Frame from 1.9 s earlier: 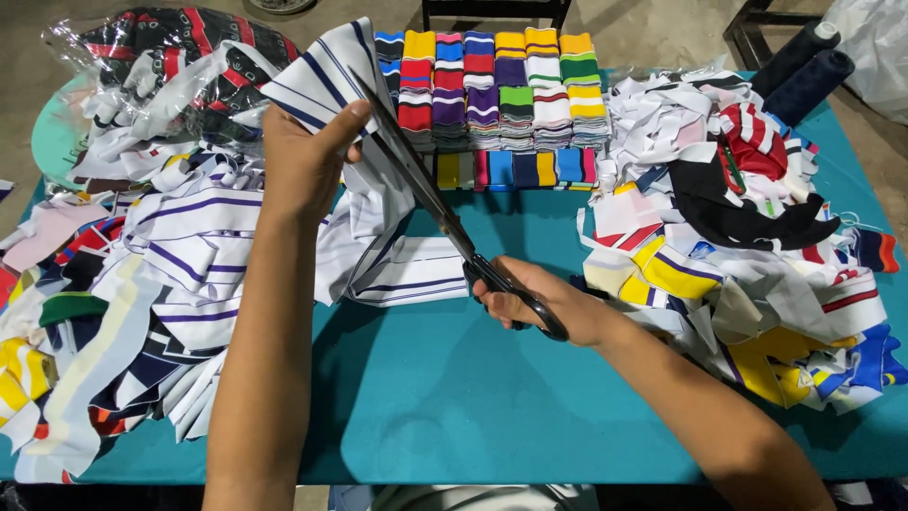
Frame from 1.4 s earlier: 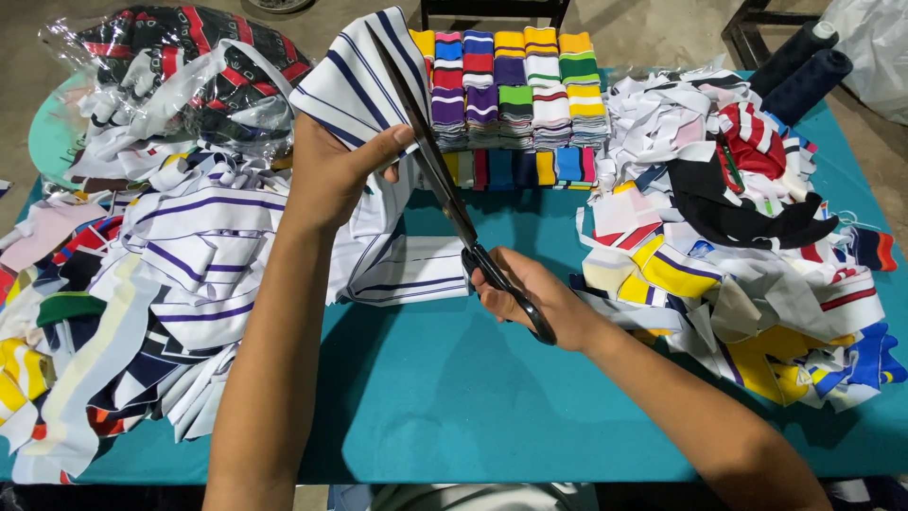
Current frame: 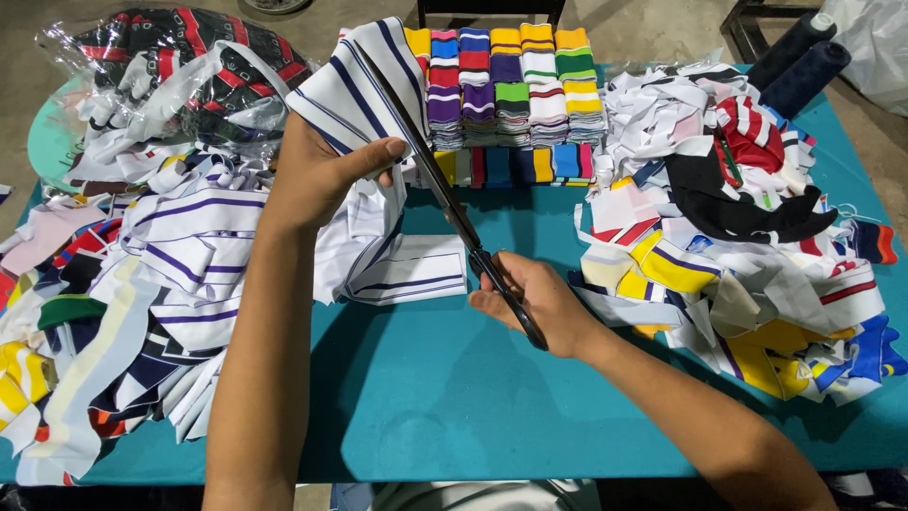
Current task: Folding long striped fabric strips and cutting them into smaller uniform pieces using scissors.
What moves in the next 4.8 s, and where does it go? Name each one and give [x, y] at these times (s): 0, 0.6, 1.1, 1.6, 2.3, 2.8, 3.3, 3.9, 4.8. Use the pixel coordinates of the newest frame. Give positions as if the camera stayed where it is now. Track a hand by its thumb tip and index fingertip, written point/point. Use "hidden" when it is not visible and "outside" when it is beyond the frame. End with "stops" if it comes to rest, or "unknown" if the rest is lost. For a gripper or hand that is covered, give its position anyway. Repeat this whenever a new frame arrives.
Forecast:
large black scissors: [457, 216] [458, 217] [460, 217] [459, 216] [460, 216] [514, 268] [649, 215] [895, 221] [840, 236]
white fabric strip with navy stripes: [369, 121] [367, 120] [376, 131] [375, 132] [377, 132] [372, 191] [410, 234] [424, 236] [411, 228]
small red and green thread snips: [726, 158] [726, 158] [726, 158] [726, 158] [726, 158] [726, 158] [726, 158] [726, 158] [707, 120]
left hand: [402, 148]/[384, 86] [403, 151]/[386, 89] [417, 163]/[386, 82] [417, 165]/[393, 86] [418, 169]/[389, 87] [410, 150]/[396, 116] [419, 215]/[409, 213] [433, 218]/[407, 221] [416, 167]/[407, 196]
right hand: [468, 296]/[487, 298] [470, 299]/[490, 301] [472, 300]/[486, 300] [467, 299]/[491, 303] [469, 295]/[497, 302] [546, 335]/[560, 341] [650, 311]/[641, 309] [878, 279]/[896, 286] [716, 171]/[728, 167]

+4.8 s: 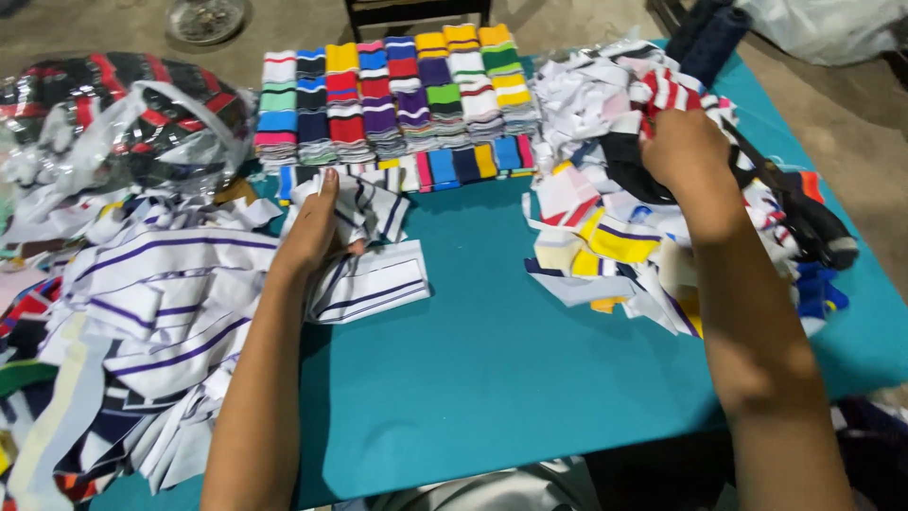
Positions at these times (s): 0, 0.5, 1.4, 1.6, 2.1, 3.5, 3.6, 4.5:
white fabric strip with navy stripes: [365, 237] [341, 229] [384, 254] [387, 249] [390, 239] [376, 233] [379, 238] [381, 222]
small red and green thread snips: [629, 95] [612, 72] [454, 227] [459, 219] [455, 222] [399, 230] [402, 228] [410, 231]
left hand: [358, 176]/[358, 207] [310, 152]/[330, 161] [383, 212]/[375, 225] [375, 210]/[367, 234] [369, 212]/[312, 198] [372, 213]/[341, 167] [382, 221]/[348, 168] [394, 233]/[362, 169]
right hand: [649, 141]/[659, 135] [641, 101]/[648, 94] [393, 226]/[421, 252] [409, 220]/[429, 244] [419, 220]/[437, 243] [413, 214]/[417, 268] [413, 214]/[411, 261] [416, 219]/[411, 250]

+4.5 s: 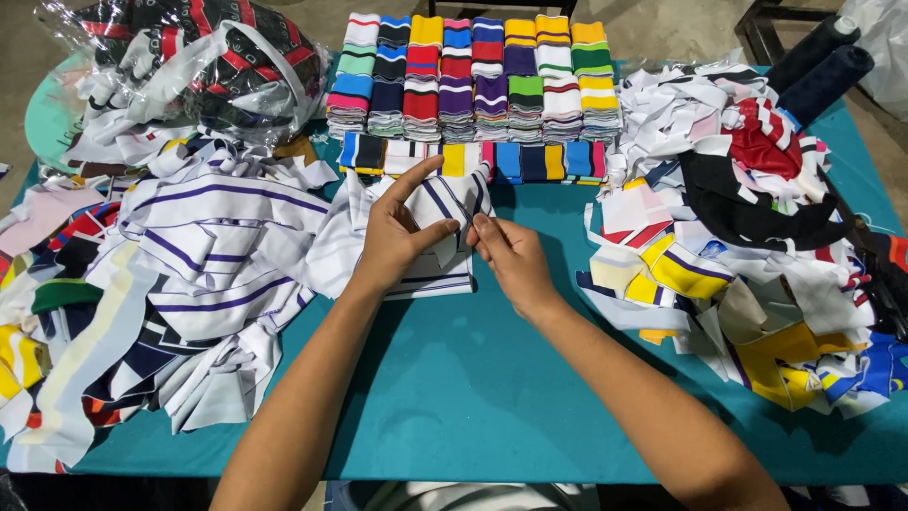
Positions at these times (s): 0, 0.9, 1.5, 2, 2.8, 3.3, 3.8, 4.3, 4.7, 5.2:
left hand: [456, 226]/[437, 155] [454, 220]/[432, 155] [455, 223]/[433, 153] [459, 228]/[439, 157] [463, 235]/[446, 162] [467, 243]/[455, 167] [470, 247]/[459, 170] [469, 248]/[459, 170] stops
right hand: [480, 216]/[468, 246] [480, 215]/[471, 251] [481, 215]/[472, 252] [482, 213]/[471, 249] [483, 211]/[475, 250] [485, 211]/[478, 251] [486, 206]/[486, 255] [485, 204]/[489, 257] [483, 211]/[482, 253] [482, 205]/[482, 250]

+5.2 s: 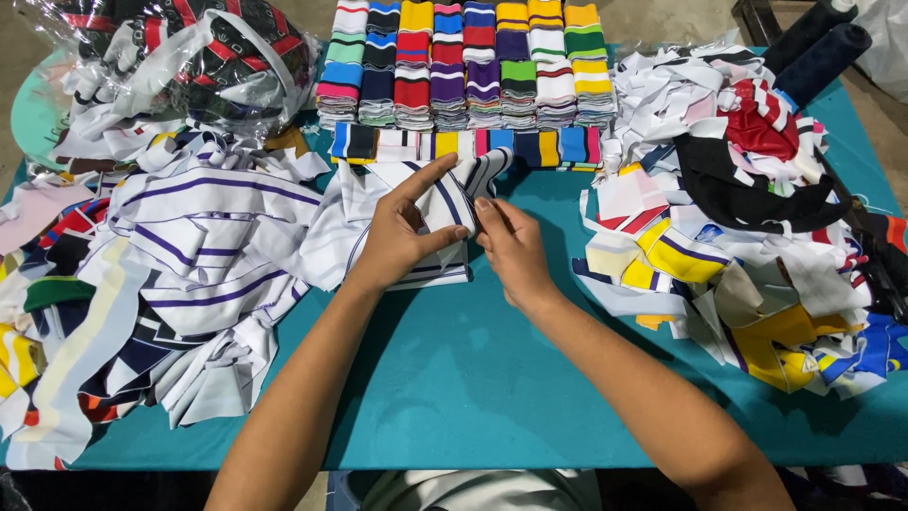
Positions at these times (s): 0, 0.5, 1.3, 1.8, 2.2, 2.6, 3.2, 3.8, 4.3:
white fabric strip with navy stripes: [445, 209] [447, 209] [451, 210] [451, 212] [438, 205] [460, 226] [485, 175] [580, 109] [581, 106]
small red and green thread snips: [475, 213] [476, 212] [478, 211] [479, 211] [499, 187] [526, 183] [562, 92] [750, 28] [721, 46]
left hand: [465, 235]/[450, 152] [465, 237]/[451, 155] [469, 244]/[460, 159] [468, 244]/[461, 158] [455, 227]/[439, 146] [443, 190]/[451, 166] [455, 152]/[443, 99] [471, 199]/[445, 97] [444, 187]/[444, 177]
right hand: [476, 194]/[477, 240] [475, 194]/[483, 242] [479, 192]/[487, 241] [476, 192]/[480, 235] [503, 183]/[491, 196] [486, 189]/[494, 192] [524, 122]/[539, 115] [709, 55]/[681, 50] [706, 36]/[667, 49]

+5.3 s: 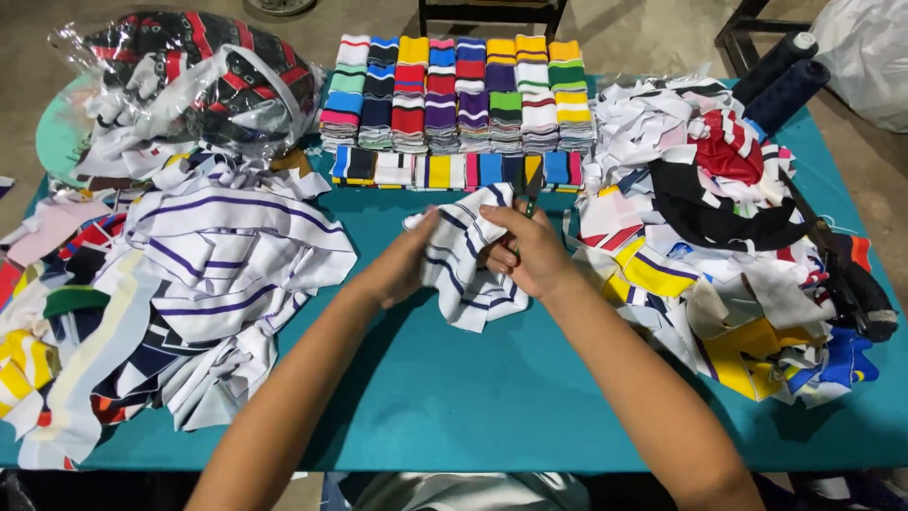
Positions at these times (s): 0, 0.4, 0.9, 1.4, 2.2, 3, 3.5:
small red and green thread snips: [531, 194] [538, 198] [533, 202] [527, 199] [492, 225] [463, 242] [461, 241]
left hand: [430, 203]/[464, 232] [411, 206]/[417, 235] [449, 235]/[450, 223] [436, 213]/[414, 181] [440, 225]/[417, 175] [447, 238]/[406, 168] [446, 232]/[412, 171]
right hand: [482, 212]/[492, 222] [493, 210]/[504, 222] [495, 201]/[506, 225] [496, 198]/[504, 221] [507, 202]/[484, 239] [463, 227]/[459, 264] [463, 231]/[456, 256]

